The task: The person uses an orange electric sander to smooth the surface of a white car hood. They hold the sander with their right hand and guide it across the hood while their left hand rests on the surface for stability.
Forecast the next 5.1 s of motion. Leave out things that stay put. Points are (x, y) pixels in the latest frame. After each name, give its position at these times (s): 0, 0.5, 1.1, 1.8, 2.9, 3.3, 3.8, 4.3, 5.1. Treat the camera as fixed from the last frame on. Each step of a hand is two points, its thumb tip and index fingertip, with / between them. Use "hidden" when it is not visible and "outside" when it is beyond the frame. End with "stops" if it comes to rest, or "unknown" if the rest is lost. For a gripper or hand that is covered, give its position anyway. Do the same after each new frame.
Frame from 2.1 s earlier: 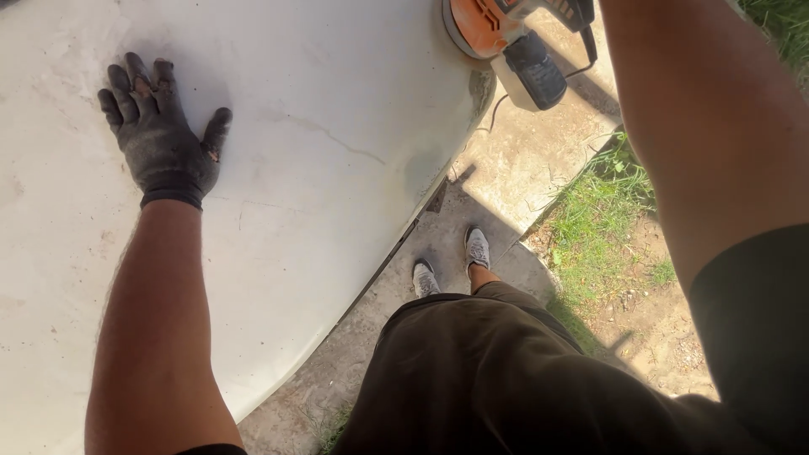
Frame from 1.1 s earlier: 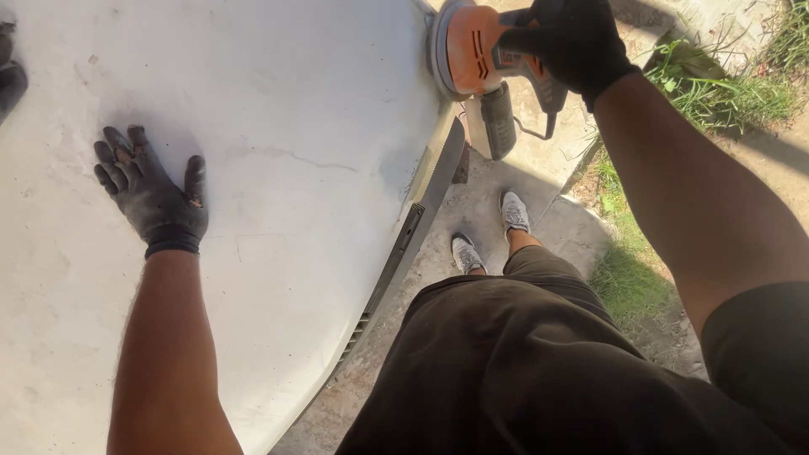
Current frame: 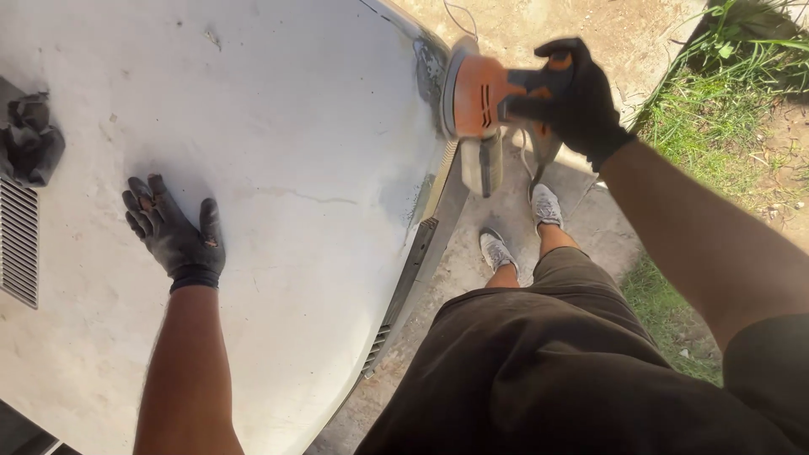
orange electric sander: (496, 99) (496, 88) (477, 153) (483, 145) (494, 39) (491, 43) (500, 57) (470, 25) (502, 67)
left hand: (207, 199)/(147, 178) (231, 130)/(169, 104) (227, 132)/(167, 105) (259, 50)/(202, 17) (252, 42)/(198, 17) stops
right hand: (507, 120)/(538, 69) (507, 113)/(537, 55) (490, 170)/(515, 130) (497, 162)/(520, 125) (521, 50)/(511, 7) (515, 52)/(506, 7) (524, 76)/(522, 28) (496, 17)/(470, 1) (520, 98)/(528, 48)

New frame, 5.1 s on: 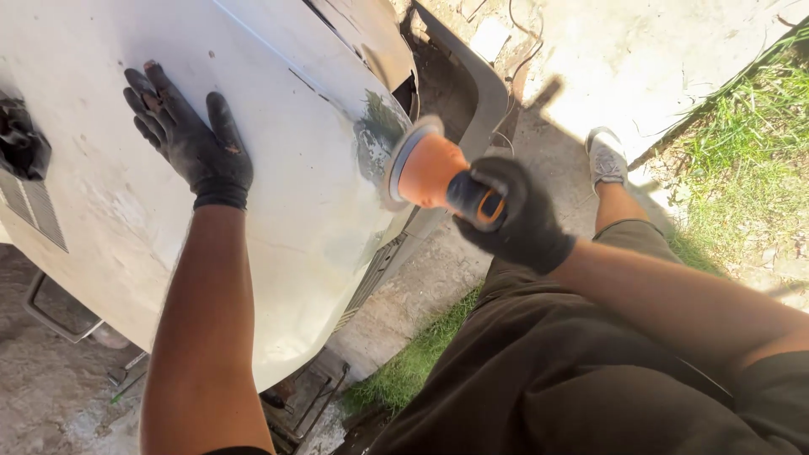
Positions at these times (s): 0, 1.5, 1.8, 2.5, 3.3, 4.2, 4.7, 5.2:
orange electric sander: (445, 179) (422, 231) (420, 223) (429, 222) (431, 198) (437, 166) (444, 161) (437, 142)
right hand: (460, 211)/(473, 169) (437, 249)/(456, 230) (444, 231)/(453, 223) (443, 242)/(462, 218) (451, 222)/(469, 198) (461, 185)/(478, 157) (464, 183)/(482, 161) (466, 150)/(465, 96)

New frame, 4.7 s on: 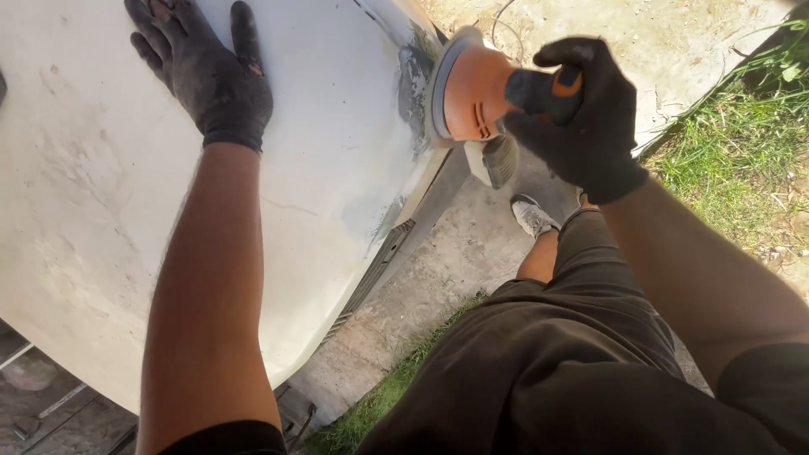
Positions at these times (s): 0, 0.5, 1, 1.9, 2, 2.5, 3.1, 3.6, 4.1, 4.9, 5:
orange electric sander: (493, 94) (488, 69) (485, 103) (483, 26) (466, 23) outside outside outside (492, 40) outside outside
left hand: (236, 10)/outside (242, 7)/outside (237, 20)/outside (245, 18)/outside (244, 15)/outside (246, 17)/outside (249, 21)/outside (248, 15)/outside (247, 11)/outside (243, 13)/outside (244, 18)/outside
right hand: (513, 119)/(538, 89) (519, 79)/(528, 9) (503, 140)/(516, 85) (526, 27)/outside (513, 21)/outside outside outside outside (522, 22)/outside outside outside

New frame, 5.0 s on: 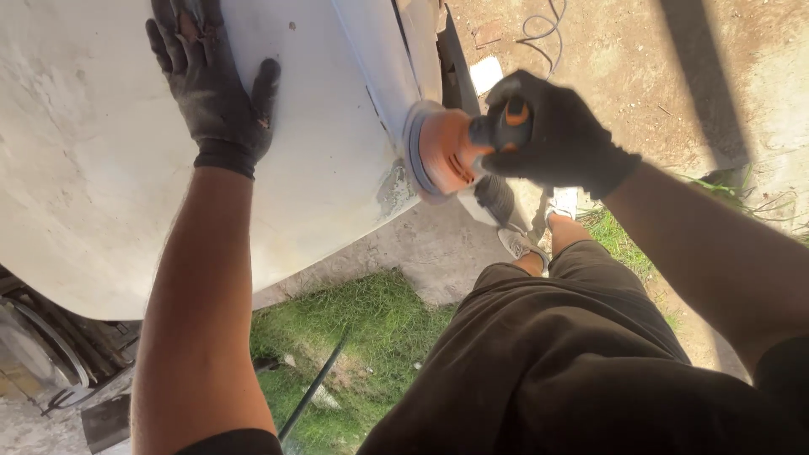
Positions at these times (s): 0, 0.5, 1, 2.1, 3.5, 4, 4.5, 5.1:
orange electric sander: (460, 147) (446, 137) (461, 121) (462, 167) (465, 141) (462, 157) (465, 156) (437, 171)
right hand: (491, 166)/(496, 115) (479, 158)/(476, 90) (483, 138)/(486, 75) (485, 183)/(495, 131) (497, 168)/(486, 110) (489, 185)/(483, 131) (497, 173)/(495, 123) (479, 186)/(480, 135)

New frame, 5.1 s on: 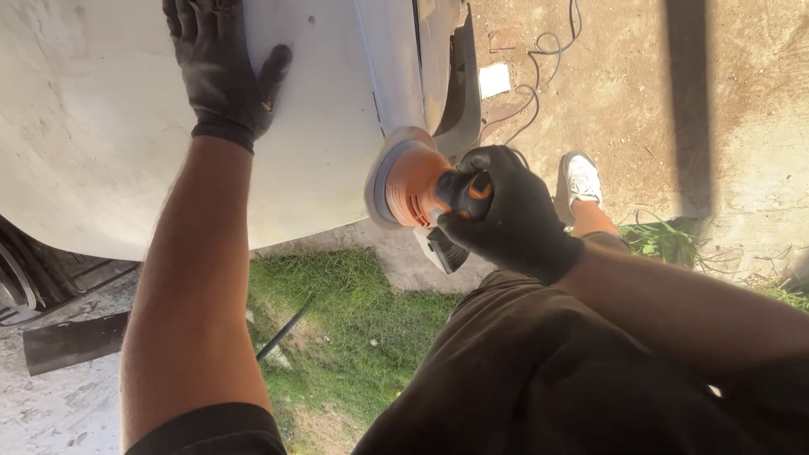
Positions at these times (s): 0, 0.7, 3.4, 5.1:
orange electric sander: (427, 190) (444, 189) (457, 131) (437, 221)
right hand: (462, 212)/(473, 165) (473, 214)/(483, 172) (484, 142)/(491, 89) (453, 241)/(478, 214)

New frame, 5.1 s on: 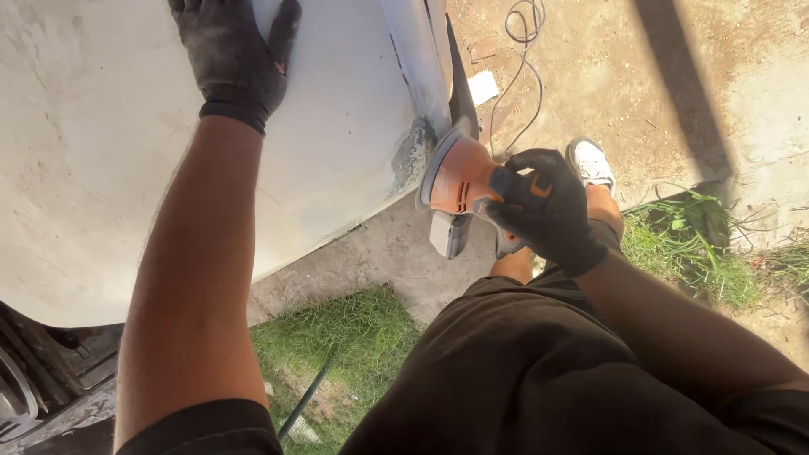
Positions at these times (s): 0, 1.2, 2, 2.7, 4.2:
orange electric sander: (473, 181) (474, 85) (485, 123) (467, 197) (482, 127)
right hand: (494, 200)/(518, 161) (501, 83)/(487, 52) (509, 111)/(519, 93) (484, 211)/(505, 187) (508, 126)/(516, 94)

